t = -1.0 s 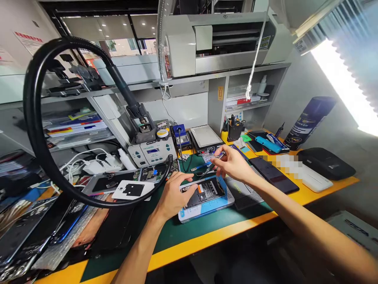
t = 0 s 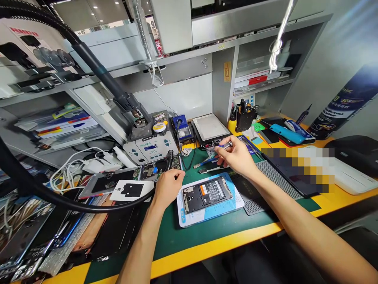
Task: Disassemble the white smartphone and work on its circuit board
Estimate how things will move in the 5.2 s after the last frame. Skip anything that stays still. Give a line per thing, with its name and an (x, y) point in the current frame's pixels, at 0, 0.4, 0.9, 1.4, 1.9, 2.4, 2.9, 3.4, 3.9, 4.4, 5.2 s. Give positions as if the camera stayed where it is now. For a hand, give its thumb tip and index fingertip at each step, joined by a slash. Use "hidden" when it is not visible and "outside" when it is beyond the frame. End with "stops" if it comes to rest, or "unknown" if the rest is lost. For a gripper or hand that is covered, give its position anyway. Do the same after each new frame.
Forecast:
opened smartphone with exposed battery: (206, 194) (206, 195) (205, 193) (197, 188) (179, 179) (162, 180) (160, 179) (190, 186) (202, 190) (204, 198) (206, 198)
precision screwdriver: (220, 151) (236, 151) (236, 152) (242, 157) (232, 168) (232, 168) (232, 168) hidden hidden hidden (211, 171)
left hand: (183, 173)/(187, 176) (191, 194)/(190, 179) (195, 207)/(195, 181) (192, 200)/(182, 169) (164, 181)/(165, 160) (145, 176)/(168, 167) (145, 173)/(173, 168) (190, 198)/(182, 165) (190, 211)/(188, 182) (196, 220)/(188, 199) (193, 222)/(192, 194)
right hand: (214, 148)/(221, 145) (235, 144)/(236, 136) (235, 157)/(233, 151) (239, 159)/(237, 153) (194, 208)/(189, 169) (181, 210)/(176, 178) (189, 183)/(188, 181) (218, 191)/(212, 166) (224, 206)/(205, 177) (228, 216)/(208, 184) (209, 172)/(212, 161)

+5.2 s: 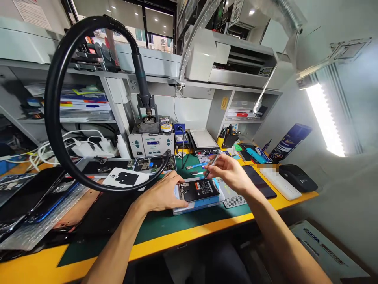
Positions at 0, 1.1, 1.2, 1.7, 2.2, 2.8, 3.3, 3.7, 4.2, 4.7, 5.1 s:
precision screwdriver: (211, 163) (192, 171) (191, 171) (192, 173) (191, 172) (190, 176) (196, 169) (200, 163) (211, 162) (212, 165) (212, 169)
left hand: (188, 205)/(187, 186) (188, 205)/(184, 187) (188, 205)/(183, 188) (188, 205)/(184, 187) (187, 205)/(185, 187) (187, 205)/(184, 187) (185, 189)/(185, 182) (184, 178)/(185, 182) (178, 173)/(179, 178) (178, 171)/(176, 180) (184, 199)/(183, 181)
right hand: (208, 164)/(209, 160) (188, 174)/(189, 162) (189, 174)/(189, 165) (192, 177)/(189, 170) (192, 177)/(190, 169) (192, 178)/(191, 169) (198, 167)/(200, 162) (198, 162)/(203, 158) (205, 161)/(212, 158) (208, 164)/(215, 161) (208, 171)/(213, 167)

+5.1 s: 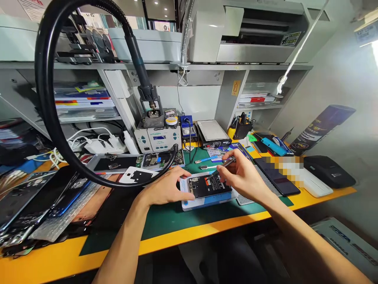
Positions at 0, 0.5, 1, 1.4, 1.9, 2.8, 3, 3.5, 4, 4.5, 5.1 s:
opened smartphone with exposed battery: (208, 185) (205, 187) (200, 189) (203, 187) (199, 187) (202, 187) (203, 187) (209, 185) stops
precision screwdriver: (223, 165) (214, 170) (201, 180) (207, 169) (202, 177) (206, 170) (206, 167) (212, 160) (215, 148) (220, 150) (222, 162)
left hand: (193, 195)/(192, 176) (196, 201)/(194, 180) (196, 201)/(194, 181) (196, 201)/(195, 181) (197, 202)/(193, 181) (196, 202)/(194, 181) (197, 202)/(193, 182) (196, 182)/(195, 178) (184, 165)/(185, 171) (186, 167)/(188, 173) (194, 193)/(193, 177)
right hand: (218, 166)/(224, 161) (210, 175)/(213, 170) (205, 183)/(200, 180) (207, 174)/(205, 166) (205, 180)/(202, 172) (208, 175)/(204, 168) (205, 172)/(206, 167) (209, 159)/(214, 155) (210, 145)/(217, 144) (215, 146)/(221, 146) (215, 162)/(220, 160)

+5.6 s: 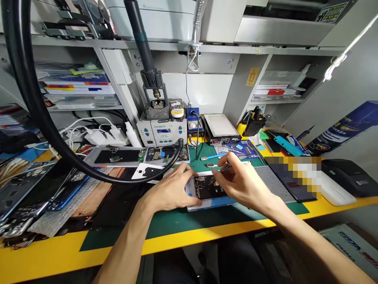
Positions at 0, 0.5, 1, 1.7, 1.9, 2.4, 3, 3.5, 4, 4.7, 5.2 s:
opened smartphone with exposed battery: (210, 188) (205, 189) (207, 190) (207, 187) (206, 188) (206, 189) (217, 186) stops
precision screwdriver: (223, 169) (206, 179) (209, 177) (209, 181) (209, 182) (211, 173) (223, 158) (226, 146) (229, 147) stops
left hand: (202, 203)/(201, 178) (202, 203)/(201, 181) (202, 205)/(198, 183) (202, 206)/(199, 181) (202, 206)/(199, 181) (203, 205)/(198, 181) (201, 186)/(200, 178) (188, 164)/(188, 169) (190, 163)/(190, 169) (184, 166)/(190, 165) (185, 168)/(193, 169)
right hand: (215, 174)/(221, 171) (210, 185)/(205, 183) (210, 181)/(211, 172) (209, 180)/(210, 172) (211, 181)/(209, 172) (209, 177)/(209, 170) (218, 159)/(221, 154) (220, 143)/(226, 142) (224, 146)/(229, 144) stops

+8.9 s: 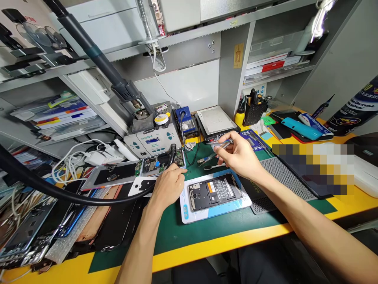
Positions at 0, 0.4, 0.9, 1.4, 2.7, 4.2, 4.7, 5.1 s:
left hand: (178, 174)/(188, 173) (179, 174)/(189, 173) (180, 174)/(191, 173) (181, 174)/(192, 172) (179, 173)/(188, 171) (174, 171)/(183, 169) (177, 206)/(174, 221) unknown
right hand: (214, 148)/(220, 144) (214, 147)/(220, 143) (214, 147)/(220, 143) (214, 147)/(220, 143) (215, 148)/(220, 144) (216, 147)/(220, 143) (220, 142)/(223, 137) (219, 145)/(222, 139)

